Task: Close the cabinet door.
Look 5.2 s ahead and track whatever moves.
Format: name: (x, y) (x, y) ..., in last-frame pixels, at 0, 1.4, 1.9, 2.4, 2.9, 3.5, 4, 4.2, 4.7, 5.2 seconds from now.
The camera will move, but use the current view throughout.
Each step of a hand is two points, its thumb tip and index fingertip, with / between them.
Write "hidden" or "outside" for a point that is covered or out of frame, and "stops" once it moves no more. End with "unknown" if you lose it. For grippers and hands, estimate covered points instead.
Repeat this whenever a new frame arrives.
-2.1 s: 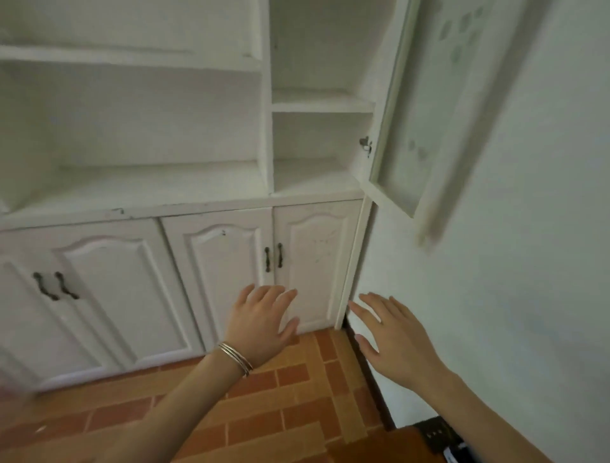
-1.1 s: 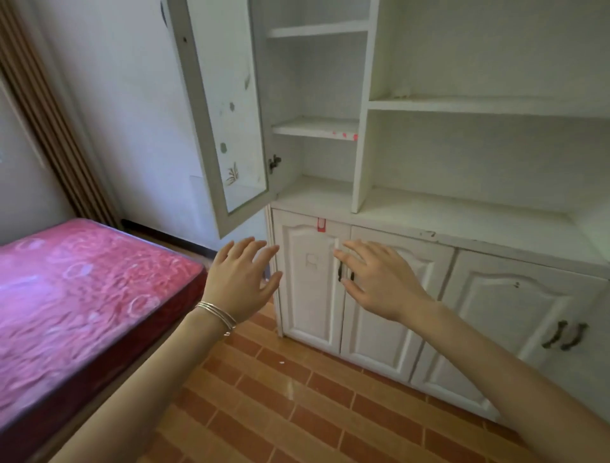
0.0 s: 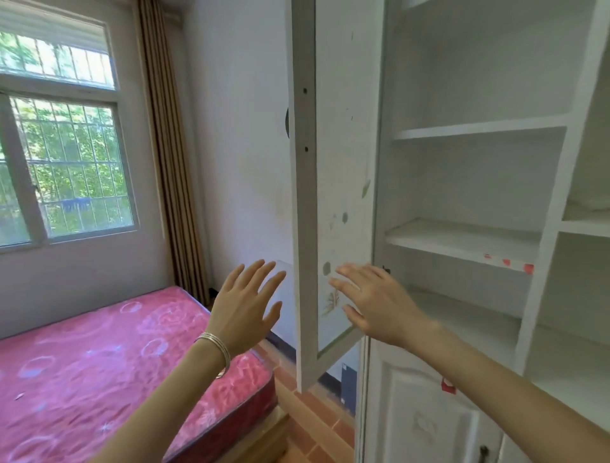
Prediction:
white glass cabinet door with yellow and red stickers: (334, 186) (391, 193) (450, 183) (460, 182) (456, 183) (455, 187) (455, 187) (455, 187) hidden hidden
left hand: (279, 301)/(277, 278) (382, 298)/(404, 272) (490, 298)/(505, 253) (510, 282)/(524, 234) (517, 274)/(530, 231) (537, 280)/(555, 248) outside outside unknown
right hand: (348, 307)/(337, 282) (504, 344)/(501, 318) outside outside outside/(599, 275) outside outside outside unknown

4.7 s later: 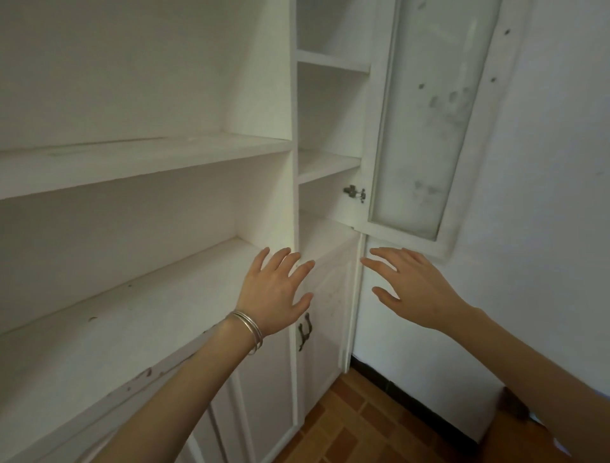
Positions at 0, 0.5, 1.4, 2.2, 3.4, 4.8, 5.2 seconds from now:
white glass cabinet door with a cluster of cartoon stickers: (434, 124) (434, 124) (434, 124) (439, 126) (366, 128) (336, 118) (336, 117)
left hand: (309, 294)/(303, 270) (399, 264)/(391, 246) (416, 214)/(414, 204) (429, 214)/(427, 202) (331, 222)/(328, 209) (272, 181)/(267, 148) (275, 180)/(268, 148)
right hand: (375, 288)/(368, 262) (454, 265)/(446, 241) (474, 205)/(472, 184) (478, 195)/(477, 167) (370, 194)/(363, 164) (321, 182)/(313, 155) (328, 170)/(315, 150)

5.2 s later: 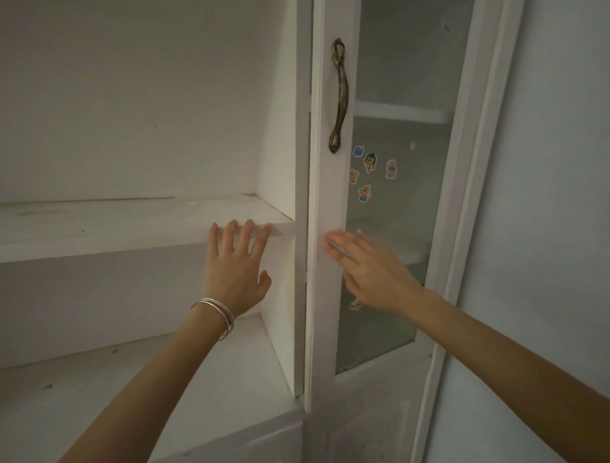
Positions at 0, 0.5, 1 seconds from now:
right hand: (351, 276)/(330, 242) (320, 284)/(325, 233) (318, 266)/(313, 219)

